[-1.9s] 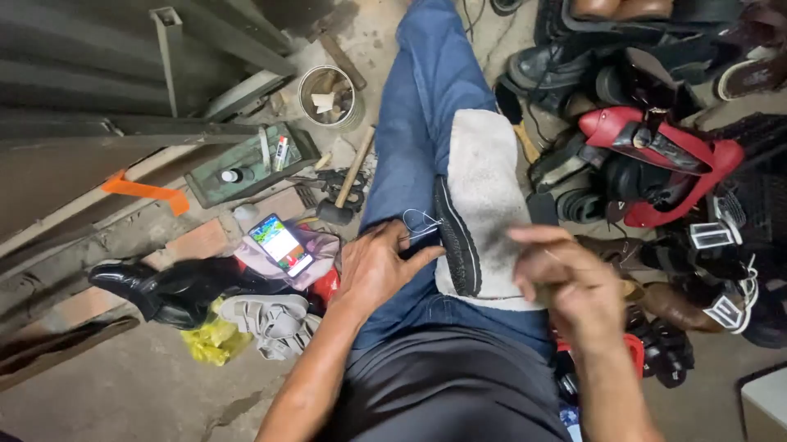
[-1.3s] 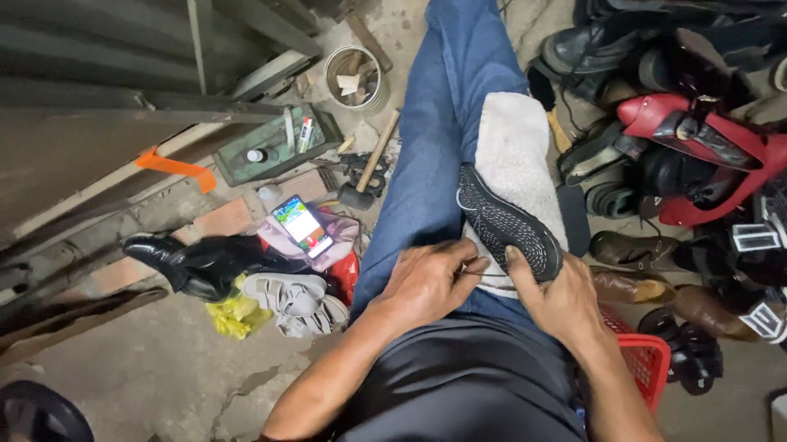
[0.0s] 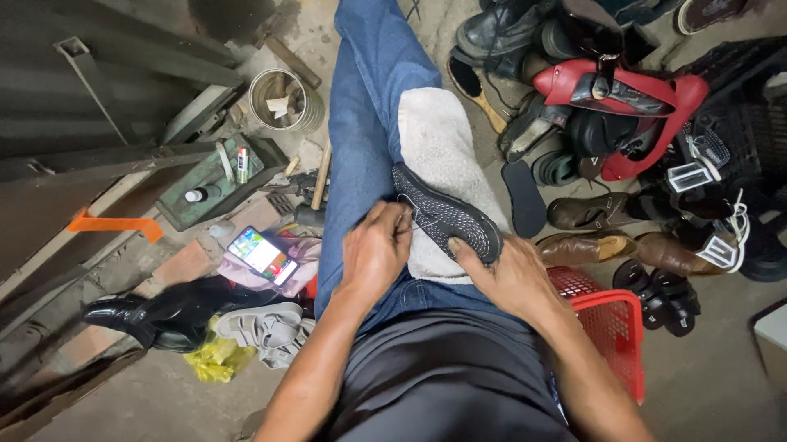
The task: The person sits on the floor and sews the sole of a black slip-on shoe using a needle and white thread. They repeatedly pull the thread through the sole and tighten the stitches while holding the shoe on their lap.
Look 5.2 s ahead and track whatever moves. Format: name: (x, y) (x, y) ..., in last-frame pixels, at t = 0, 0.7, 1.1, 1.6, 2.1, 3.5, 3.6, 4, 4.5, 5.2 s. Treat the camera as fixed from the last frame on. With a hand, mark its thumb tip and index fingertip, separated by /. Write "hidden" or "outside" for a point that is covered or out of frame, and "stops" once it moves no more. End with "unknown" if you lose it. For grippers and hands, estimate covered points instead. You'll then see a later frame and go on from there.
black shoe sole with white stitching: (449, 216) (444, 222) (457, 214) (466, 205) (463, 206) (414, 224) (403, 231) (406, 228) (410, 224) (414, 222)
sewing awl needle: (403, 217) (405, 230) (418, 224) (409, 214) (422, 215) hidden hidden hidden hidden (348, 234)
white thread: (408, 204) hidden hidden hidden hidden hidden hidden hidden hidden (383, 222)
left hand: (403, 225)/(409, 216) (413, 236)/(418, 226) (419, 231)/(429, 223) (397, 233)/(407, 217) (414, 239)/(431, 218) (373, 227)/(396, 220) (373, 229)/(392, 223) (374, 223)/(395, 215) (392, 213)/(394, 216) (371, 247)/(332, 256)
right hand: (459, 231)/(482, 271) (468, 279)/(466, 221) (479, 256)/(482, 259) (494, 217)/(495, 231) (493, 218)/(492, 230) (420, 286)/(432, 224) (475, 223)/(467, 218) (431, 232)/(427, 231) (425, 219)/(414, 211) (451, 234)/(437, 235)

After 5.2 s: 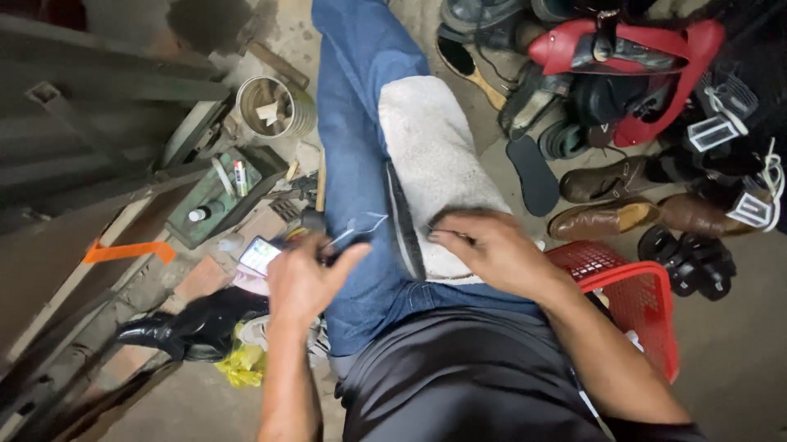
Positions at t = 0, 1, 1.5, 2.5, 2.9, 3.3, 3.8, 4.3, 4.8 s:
black shoe sole with white stitching: (403, 221) (440, 211) (439, 211) (435, 213) (430, 212) (443, 203) (452, 196) stops
sewing awl needle: (341, 238) (400, 241) (399, 231) (397, 228) (402, 219) (408, 214) (416, 208) hidden hidden
white thread: (373, 223) (406, 216) (404, 208) hidden hidden hidden hidden hidden hidden
left hand: (366, 249)/(328, 262) (409, 247)/(409, 244) (399, 215)/(405, 209) (406, 226)/(408, 226) (409, 223)/(410, 222) (412, 223)/(410, 219) (405, 242)/(419, 212) (398, 243)/(421, 211) (392, 245)/(417, 220)
right hand: (443, 229)/(429, 232) (453, 219)/(472, 242) (456, 216)/(490, 254) (526, 237)/(494, 196) (463, 254)/(466, 253) (452, 224)/(454, 235) (483, 207)/(486, 229) (482, 209)/(486, 230) (465, 225)/(466, 231)

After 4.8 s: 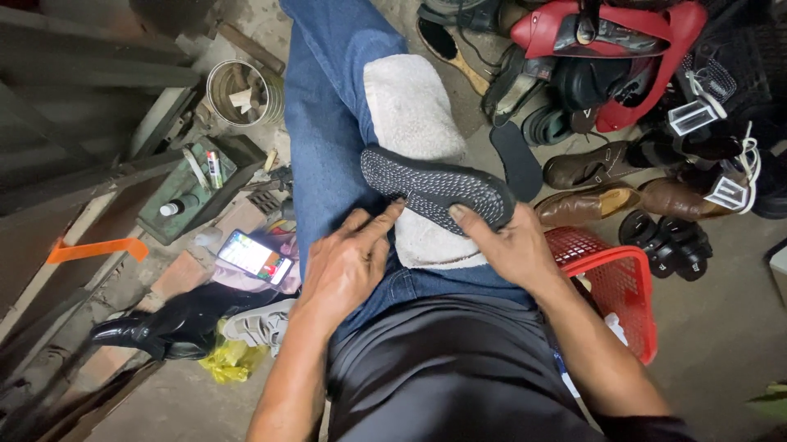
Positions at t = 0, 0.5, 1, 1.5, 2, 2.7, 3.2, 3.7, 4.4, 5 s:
black shoe sole with white stitching: (438, 189) (411, 205) (391, 215) (395, 217) (393, 218) (401, 208) (411, 200) (408, 202) (417, 199) (433, 184)
sewing awl needle: hidden hidden hidden hidden (308, 241) (369, 217) (376, 217) (380, 219) (389, 215) (389, 203)
white thread: hidden (548, 255) (476, 226) (411, 200) (352, 218) (377, 207) (384, 206) (395, 206) (469, 228) hidden
left hand: (380, 236)/(406, 209) (375, 218)/(396, 208) (368, 214)/(374, 214) (383, 219)/(372, 228) (342, 242)/(303, 261) (370, 226)/(375, 215) (381, 215)/(368, 231) (385, 218)/(388, 215) (395, 215)/(397, 215) (387, 225)/(390, 208)
right hand: (455, 215)/(457, 221) (410, 243)/(426, 203) (422, 207)/(415, 187) (415, 207)/(404, 195) (431, 219)/(432, 218) (399, 251)/(412, 187) (411, 230)/(432, 230) (481, 226)/(482, 234) (446, 240)/(446, 225) (447, 214)/(455, 229)

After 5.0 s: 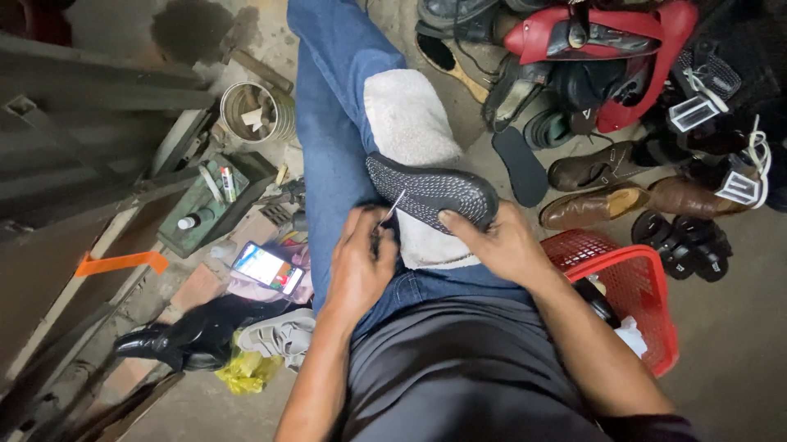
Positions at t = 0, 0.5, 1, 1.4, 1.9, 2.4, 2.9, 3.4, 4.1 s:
black shoe sole with white stitching: (432, 193) (438, 196) (438, 197) (429, 201) (400, 222) stops
white thread: hidden hidden hidden hidden hidden (543, 225) (557, 242) (417, 208) (405, 204)
left hand: (388, 233)/(391, 217) (393, 240)/(407, 217) (393, 239)/(410, 216) (376, 238)/(399, 221) (376, 227)/(387, 221) (370, 214)/(379, 229) (380, 220)/(380, 235) (378, 220)/(375, 232) (374, 218)/(374, 236)
right hand: (445, 221)/(454, 234) (458, 218)/(464, 234) (459, 218)/(462, 234) (451, 233)/(450, 231) (465, 215)/(456, 211) (419, 225)/(419, 225) (427, 227)/(398, 202) (428, 216)/(408, 188) (436, 179)/(421, 144)

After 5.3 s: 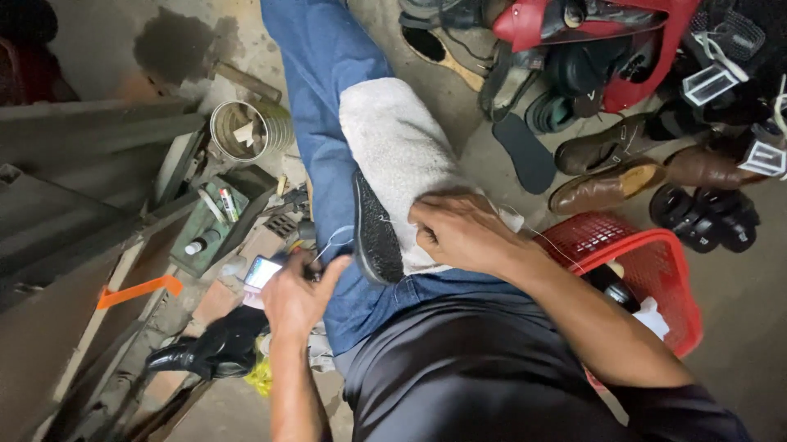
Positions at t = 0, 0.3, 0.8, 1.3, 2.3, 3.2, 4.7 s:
black shoe sole with white stitching: (375, 230) (392, 220) (413, 208) (409, 211) (406, 215) (408, 210) (457, 437)
sewing awl needle: (315, 262) (356, 233) (381, 225) (384, 240) (386, 230) (378, 222) (322, 188)
white thread: (337, 238) (366, 222) (385, 214) (391, 220) (471, 187) hidden hidden
left hand: (348, 261)/(317, 276) (396, 240)/(353, 236) (389, 233)/(378, 216) (385, 231)/(375, 257) (389, 225)/(387, 226) (383, 223)/(383, 217) (328, 196)/(324, 195)
right hand: (423, 224)/(419, 230) (450, 227)/(442, 228) (419, 223)/(419, 200) (415, 222)/(430, 219) (509, 159)/(515, 179) (423, 232)/(433, 231) outside

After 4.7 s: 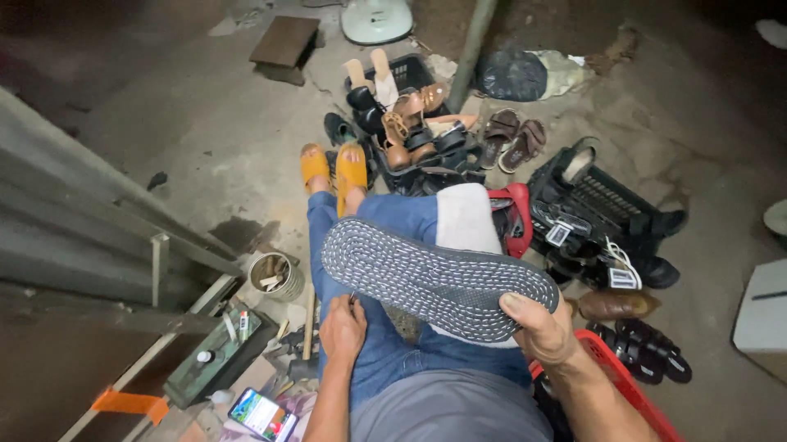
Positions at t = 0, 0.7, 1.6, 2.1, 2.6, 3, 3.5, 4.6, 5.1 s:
black shoe sole with white stitching: (439, 280) (466, 247) (471, 262) (463, 252) stops
sewing awl needle: (352, 298) (349, 305) (297, 344) (272, 362) (260, 324) (251, 312) hidden hidden hidden
white thread: hidden hidden hidden hidden hidden (463, 285) (449, 289) (432, 297) hidden
small lighter with red top: (245, 324) (245, 324) (245, 324) (245, 324) (268, 303) (285, 293) (399, 238) (471, 257) hidden
left hand: (356, 303)/(352, 306) (355, 313)/(348, 317) (287, 387)/(285, 385) (280, 357)/(284, 363) (272, 325)/(261, 330) (275, 308)/(274, 313) (370, 289)/(366, 271) (428, 278)/(428, 302) (433, 281)/(422, 306)
right hand: (510, 298)/(493, 295) (483, 302)/(486, 268) (493, 284)/(490, 280) (490, 281)/(485, 281) (491, 291)/(484, 288) (466, 292)/(457, 293) (456, 303)/(443, 298) (431, 311)/(422, 314) (428, 315)/(420, 319)

